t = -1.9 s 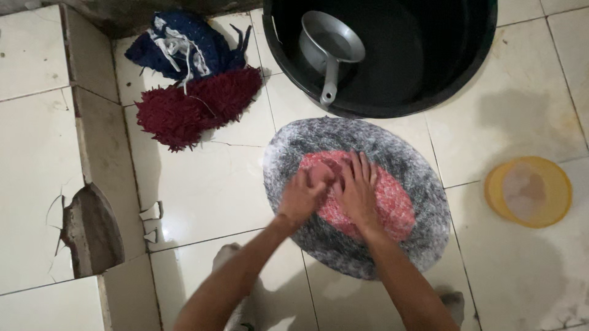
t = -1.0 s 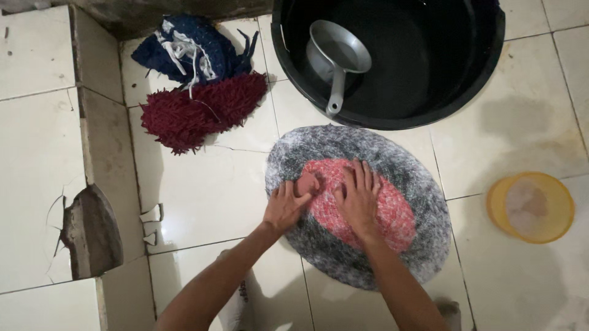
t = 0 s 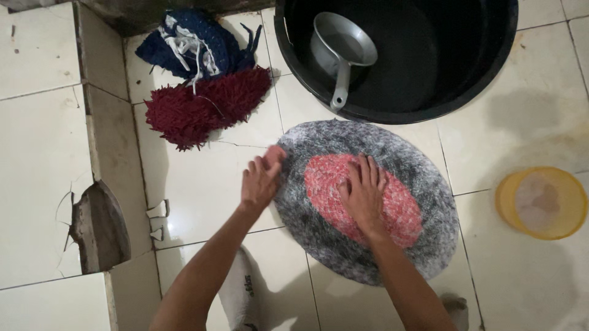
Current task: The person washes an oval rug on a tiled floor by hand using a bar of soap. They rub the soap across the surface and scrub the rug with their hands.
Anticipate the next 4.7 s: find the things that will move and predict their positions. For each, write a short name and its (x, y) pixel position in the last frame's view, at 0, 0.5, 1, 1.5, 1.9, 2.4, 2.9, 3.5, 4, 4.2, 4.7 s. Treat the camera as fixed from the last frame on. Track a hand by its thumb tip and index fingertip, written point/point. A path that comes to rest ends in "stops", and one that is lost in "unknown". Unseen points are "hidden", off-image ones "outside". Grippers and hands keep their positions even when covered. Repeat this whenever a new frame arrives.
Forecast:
pink bar of soap: (273, 156) (331, 167) (295, 139) (302, 130) (304, 138) (317, 127) (303, 132) (323, 150) (376, 156) (353, 142) (379, 154)
left hand: (273, 176)/(280, 162) (325, 186)/(334, 170) (296, 157)/(301, 135) (298, 150)/(306, 132) (301, 153)/(308, 137) (318, 145)/(320, 130) (308, 149)/(308, 133) (330, 171)/(327, 150) (373, 174)/(379, 164) (344, 159)/(357, 149) (376, 170)/(383, 160)
right hand: (345, 183)/(351, 163) (343, 181)/(350, 162) (344, 181)/(350, 162) (344, 180)/(349, 164) (344, 179)/(349, 163) (343, 177)/(348, 163) (334, 185)/(342, 163) (355, 188)/(362, 172) (367, 182)/(389, 163) (375, 181)/(387, 165) (362, 185)/(386, 166)

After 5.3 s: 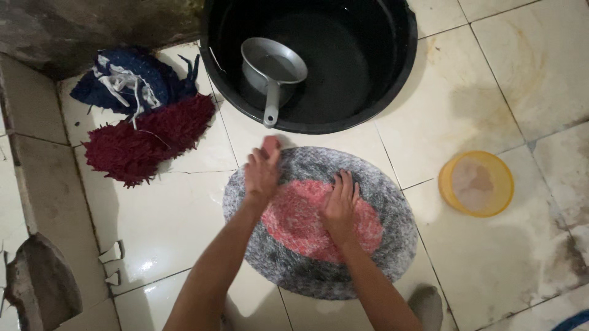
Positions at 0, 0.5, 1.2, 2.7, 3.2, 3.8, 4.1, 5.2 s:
pink bar of soap: (271, 146) (300, 170) (290, 181) (263, 168) (225, 172) (264, 195) (242, 183) (290, 201)
left hand: (277, 169)/(279, 145) (296, 188)/(304, 173) (291, 202)/(295, 189) (263, 187)/(267, 174) (234, 191)/(230, 169) (268, 212)/(271, 202) (248, 200)/(250, 187) (288, 214)/(297, 197)
right hand: (331, 190)/(336, 176) (330, 192)/(337, 177) (300, 210)/(302, 190) (299, 212)/(302, 193) (299, 212)/(300, 194) (301, 210)/(302, 192) stops

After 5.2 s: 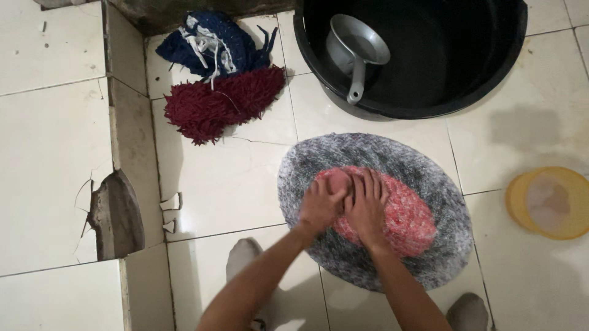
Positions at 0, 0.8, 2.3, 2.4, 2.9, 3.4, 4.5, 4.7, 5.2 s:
pink bar of soap: (338, 182) (315, 174) (255, 145) (273, 158) (295, 165) (336, 204) (333, 197) (311, 180) (342, 188)
left hand: (333, 195)/(345, 179) (308, 191)/(320, 171) (262, 165)/(265, 139) (271, 174)/(278, 151) (290, 184)/(301, 162) (333, 218)/(342, 199) (323, 215)/(334, 195) (305, 200)/(317, 181) (337, 208)/(345, 185)

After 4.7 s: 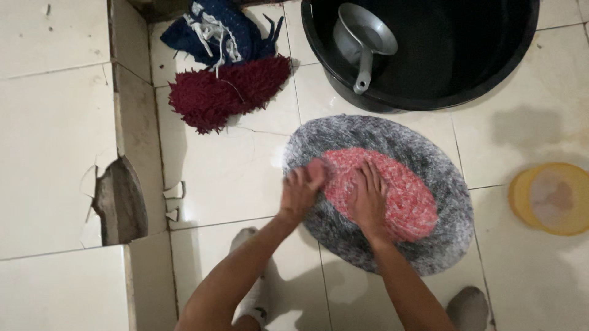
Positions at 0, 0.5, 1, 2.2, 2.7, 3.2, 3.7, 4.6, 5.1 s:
pink bar of soap: (316, 171) (346, 179) (296, 140) (290, 138) (332, 200) (305, 175) (294, 159) (313, 173) (289, 148)
left hand: (310, 190)/(322, 172) (341, 199)/(349, 176) (294, 161)/(301, 135) (292, 159)/(296, 131) (321, 216)/(337, 203) (298, 191)/(312, 173) (290, 178)/(298, 169) (308, 188)/(315, 178) (288, 168)/(294, 152)

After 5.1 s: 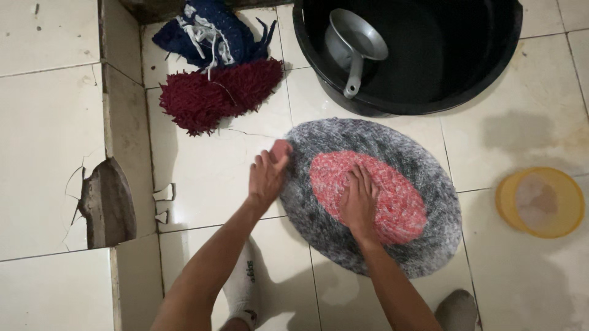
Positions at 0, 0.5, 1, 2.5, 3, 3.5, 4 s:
pink bar of soap: (280, 151) (302, 164) (306, 164) (281, 132) (318, 196) (284, 159) (310, 181)
left hand: (279, 170)/(285, 155) (296, 180)/(307, 169) (302, 182)/(309, 171) (286, 152)/(289, 128) (312, 220)/(321, 210) (282, 178)/(288, 166) (305, 199)/(316, 185)
right hand: (348, 187)/(349, 172) (348, 188)/(349, 173) (349, 188)/(349, 173) (325, 202)/(328, 179) (339, 184)/(343, 165) (340, 186)/(343, 166) (344, 185)/(345, 171)

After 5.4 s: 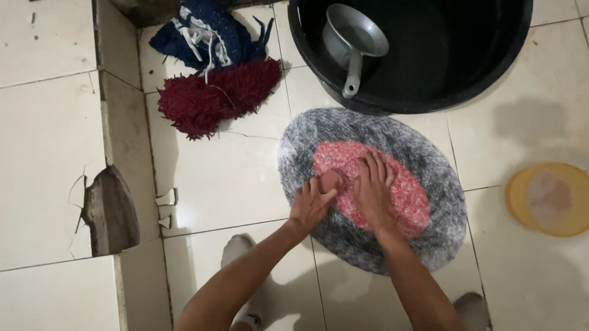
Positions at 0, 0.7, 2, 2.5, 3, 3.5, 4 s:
pink bar of soap: (330, 181) (320, 164) (300, 134) (318, 139) (340, 163) (296, 115) (338, 174)
left hand: (327, 200)/(333, 190) (314, 186)/(326, 168) (297, 151)/(306, 139) (310, 156)/(321, 145) (333, 179)/(344, 168) (300, 137)/(304, 118) (327, 194)/(342, 184)

